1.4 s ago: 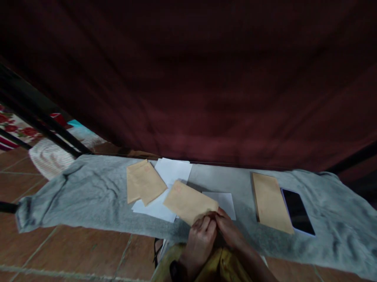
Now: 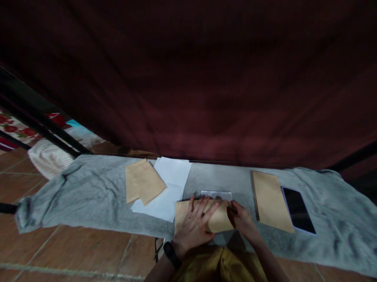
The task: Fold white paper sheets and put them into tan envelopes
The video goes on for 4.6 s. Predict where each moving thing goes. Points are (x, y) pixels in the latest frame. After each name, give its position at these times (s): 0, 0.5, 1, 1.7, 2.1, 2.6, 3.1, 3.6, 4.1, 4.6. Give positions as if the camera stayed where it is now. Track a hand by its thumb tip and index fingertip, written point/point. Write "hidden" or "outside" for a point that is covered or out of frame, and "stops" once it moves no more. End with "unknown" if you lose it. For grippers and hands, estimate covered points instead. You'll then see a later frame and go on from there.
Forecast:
tan envelope: (203, 217) (203, 217) (201, 218) (184, 220) (184, 218) (186, 216) (189, 218) (199, 215) stops
folded white paper sheet: (217, 196) (217, 196) (217, 196) (221, 203) (242, 191) (244, 208) (244, 211) (239, 201) (249, 201) hidden
left hand: (214, 234)/(218, 204) (216, 232)/(219, 205) (212, 230)/(214, 204) (190, 230)/(193, 203) (190, 229)/(191, 201) (191, 226)/(194, 199) (194, 228)/(198, 200) (205, 228)/(209, 200) stops

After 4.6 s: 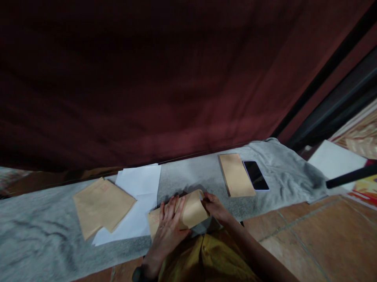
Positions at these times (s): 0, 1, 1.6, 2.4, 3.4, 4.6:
tan envelope: (178, 215) (184, 190) (184, 186) (186, 192) stops
left hand: (184, 226)/(183, 199) (195, 210)/(191, 207) (192, 209)/(189, 203) (180, 205)/(180, 193) (193, 193)/(195, 182) (194, 222)/(192, 201)
right hand: (198, 204)/(198, 204) (200, 197)/(198, 193) (204, 198)/(203, 195) (197, 211)/(189, 202) (197, 209)/(189, 205) (191, 190)/(187, 179)

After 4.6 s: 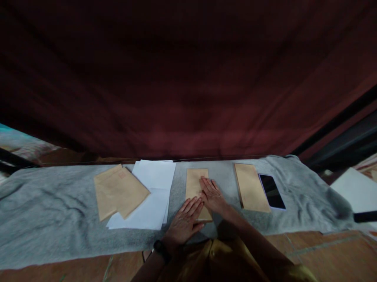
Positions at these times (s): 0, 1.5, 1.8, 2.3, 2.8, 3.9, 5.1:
left hand: (203, 226)/(205, 204) (200, 220)/(204, 207) (196, 216)/(202, 205) (189, 214)/(193, 199) (205, 205)/(206, 192) (204, 195)/(204, 182) (208, 228)/(206, 205)
right hand: (203, 192)/(200, 180) (204, 208)/(199, 196) (206, 215)/(200, 203) (204, 230)/(200, 212) (206, 232)/(204, 214) (206, 230)/(204, 212) (210, 228)/(204, 213)

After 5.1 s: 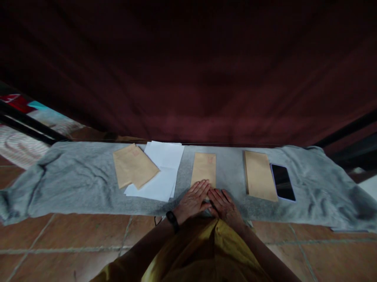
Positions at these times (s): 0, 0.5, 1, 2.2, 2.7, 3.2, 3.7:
left hand: (211, 207)/(211, 187) (209, 203)/(211, 187) (198, 194)/(201, 181) (211, 179)/(210, 166) (195, 192)/(193, 178) (199, 200)/(205, 189) (201, 204)/(207, 195)
right hand: (212, 207)/(208, 194) (216, 209)/(209, 197) (216, 209)/(211, 197) (216, 207)/(211, 196) (215, 207)/(210, 196) (214, 201)/(209, 191) (210, 172)/(210, 162)

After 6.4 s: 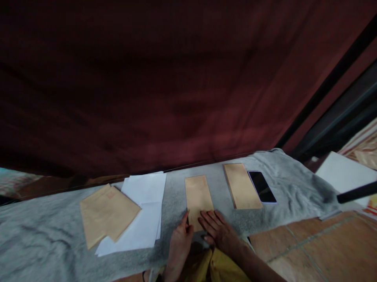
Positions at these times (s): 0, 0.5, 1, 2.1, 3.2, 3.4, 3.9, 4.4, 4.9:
left hand: (188, 227)/(188, 213) (204, 199)/(207, 188) (205, 191)/(206, 181) (200, 230)/(201, 212) (201, 245)/(206, 226) (201, 245)/(206, 226) (201, 244)/(206, 225) (201, 244)/(206, 225) (200, 241)/(203, 221)
right hand: (206, 235)/(199, 219) (204, 237)/(199, 221) (204, 236)/(199, 220) (207, 231)/(200, 218) (199, 206)/(196, 193) (196, 195)/(195, 184) (200, 204)/(200, 190) (205, 216)/(205, 200) (216, 240)/(208, 223)

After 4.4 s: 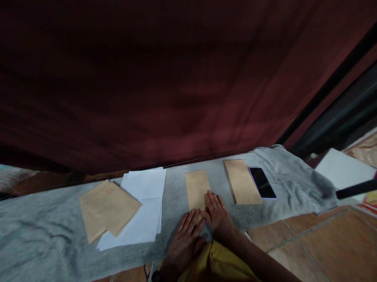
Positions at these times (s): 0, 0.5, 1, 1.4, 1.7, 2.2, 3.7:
left hand: (202, 239)/(206, 220) (201, 235)/(203, 217) (210, 199)/(208, 185) (201, 188)/(198, 177) (208, 217)/(210, 202) (202, 234)/(208, 217) (203, 235)/(208, 217)
right hand: (205, 212)/(206, 196) (217, 234)/(209, 218) (216, 234)/(209, 218) (217, 235)/(210, 217) (218, 239)/(211, 218) (225, 235)/(216, 218) (209, 224)/(205, 208)

